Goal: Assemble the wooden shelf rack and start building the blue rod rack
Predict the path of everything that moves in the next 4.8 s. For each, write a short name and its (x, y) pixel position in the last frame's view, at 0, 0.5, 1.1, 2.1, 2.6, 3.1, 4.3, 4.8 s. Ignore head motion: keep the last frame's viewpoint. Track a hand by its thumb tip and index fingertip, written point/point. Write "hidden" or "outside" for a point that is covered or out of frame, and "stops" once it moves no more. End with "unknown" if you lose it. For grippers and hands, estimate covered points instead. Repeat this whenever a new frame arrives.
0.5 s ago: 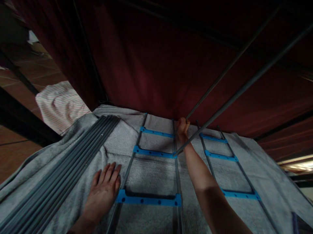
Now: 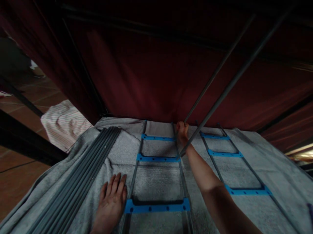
grey metal rod: (214, 75) (211, 80) (206, 85) (206, 85) (194, 131) (187, 155) (168, 150) (176, 160)
grey metal rod: (235, 81) (235, 81) (235, 81) (235, 81) (216, 165) (197, 193) (174, 184) (171, 181)
blue and grey ladder-shaped rack side frame: (157, 207) (157, 207) (157, 207) (158, 203) (105, 209) outside outside outside
left hand: (123, 191)/(126, 177) (125, 190)/(126, 176) (126, 191)/(127, 177) (127, 221)/(130, 207) unknown

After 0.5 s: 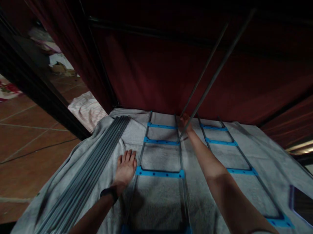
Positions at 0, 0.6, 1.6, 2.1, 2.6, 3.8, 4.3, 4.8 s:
grey metal rod: (206, 74) (202, 78) (202, 78) (189, 115) (185, 137) (170, 134) (175, 138) (185, 145)
grey metal rod: (216, 75) (216, 75) (216, 75) (201, 134) (189, 160) (172, 155) (170, 153) (169, 151)
blue and grey ladder-shaped rack side frame: (160, 174) (160, 174) (160, 170) (122, 169) (116, 192) (99, 184) (102, 193) (107, 207)
left hand: (135, 160)/(136, 152) (136, 160)/(136, 152) (137, 176)/(139, 169) unknown

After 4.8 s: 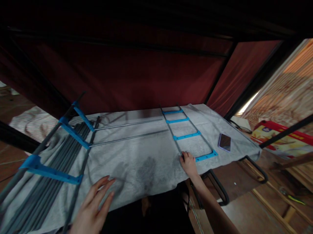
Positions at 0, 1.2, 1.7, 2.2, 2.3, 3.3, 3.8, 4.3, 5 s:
blue and grey ladder-shaped rack side frame: (187, 136) (174, 145) (182, 154) (203, 152) (205, 151) (191, 146) (191, 155) (191, 161) (195, 160)
right hand: (183, 157)/(182, 154) (177, 188)/(173, 187) (204, 149)/(207, 141) (211, 134)/(211, 135) (212, 133)/(212, 133) (193, 130)/(193, 130) (192, 138)/(192, 139) (194, 143)/(194, 143) (198, 142)/(197, 142)

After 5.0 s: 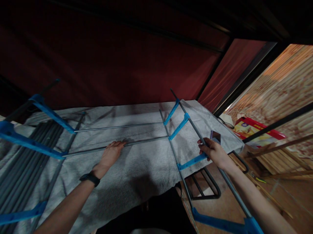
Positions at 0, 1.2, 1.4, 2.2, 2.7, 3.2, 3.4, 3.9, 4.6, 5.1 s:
blue and grey ladder-shaped rack side frame: (17, 216) (17, 216) (17, 216) (17, 216) (17, 216) (17, 216) (17, 216) (17, 216) (17, 216) outside
blue and grey ladder-shaped rack side frame: (193, 161) (190, 162) (190, 162) (189, 163) (189, 163) (192, 164) (192, 163) (192, 163) (199, 161) (202, 158)
left hand: (121, 148)/(126, 144) (121, 149)/(126, 145) (121, 150)/(126, 145) (150, 145)/(152, 139) (174, 138)/(173, 137) (174, 138)/(172, 138) (174, 139)/(172, 138) (173, 138)/(171, 137) (113, 150)/(114, 143) (79, 163)/(85, 159)
right hand: (199, 146)/(197, 144) (193, 148)/(192, 145) (194, 148)/(193, 145) (191, 148)/(189, 145) (191, 147)/(188, 144) unknown

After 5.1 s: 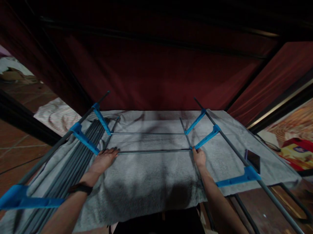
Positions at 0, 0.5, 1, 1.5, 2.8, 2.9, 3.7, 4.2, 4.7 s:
grey metal rod: (148, 133) (147, 142) (143, 142) (140, 143) stops
grey metal rod: (147, 151) (146, 163) (143, 165) (142, 164) (138, 167) stops
blue and grey ladder-shaped rack side frame: (42, 203) outside (76, 165) (83, 170) stops
blue and grey ladder-shaped rack side frame: (234, 180) (245, 197) (242, 198) (239, 203) (240, 202) (241, 203) (237, 205) (240, 212) (233, 211)
left hand: (115, 155)/(119, 153) (111, 173)/(115, 168) (158, 167)/(161, 161) (160, 165)/(163, 161) (159, 166)/(162, 162) (159, 166)/(162, 162) (159, 166)/(162, 163) (159, 167)/(162, 164) (158, 156)/(158, 153)
right hand: (194, 148)/(193, 152) (196, 155)/(195, 159) (196, 160)/(194, 158) (196, 160)/(195, 159) (196, 161)/(194, 160) (197, 161)/(194, 161) (198, 164)/(194, 161) (196, 165)/(194, 162) (191, 167)/(193, 162)

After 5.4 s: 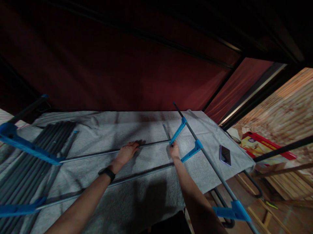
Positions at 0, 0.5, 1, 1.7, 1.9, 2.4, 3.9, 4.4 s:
grey metal rod: (117, 151) (118, 151) (119, 151) (119, 151) (120, 152) (123, 154) (126, 152) (126, 153)
grey metal rod: (112, 183) (112, 183) (112, 183) (112, 183) (112, 183) (120, 191) (123, 185) (124, 185)
blue and grey ladder-shaped rack side frame: (221, 212) (223, 213) (224, 214) (223, 210) (217, 208) (217, 205) (224, 207) (223, 208)
left hand: (138, 149)/(139, 147) (138, 150)/(139, 148) (138, 149)/(140, 148) (140, 151)/(141, 146) (137, 161)/(138, 154) (118, 186)/(120, 183) (127, 184)/(126, 181) (127, 185)/(126, 181)

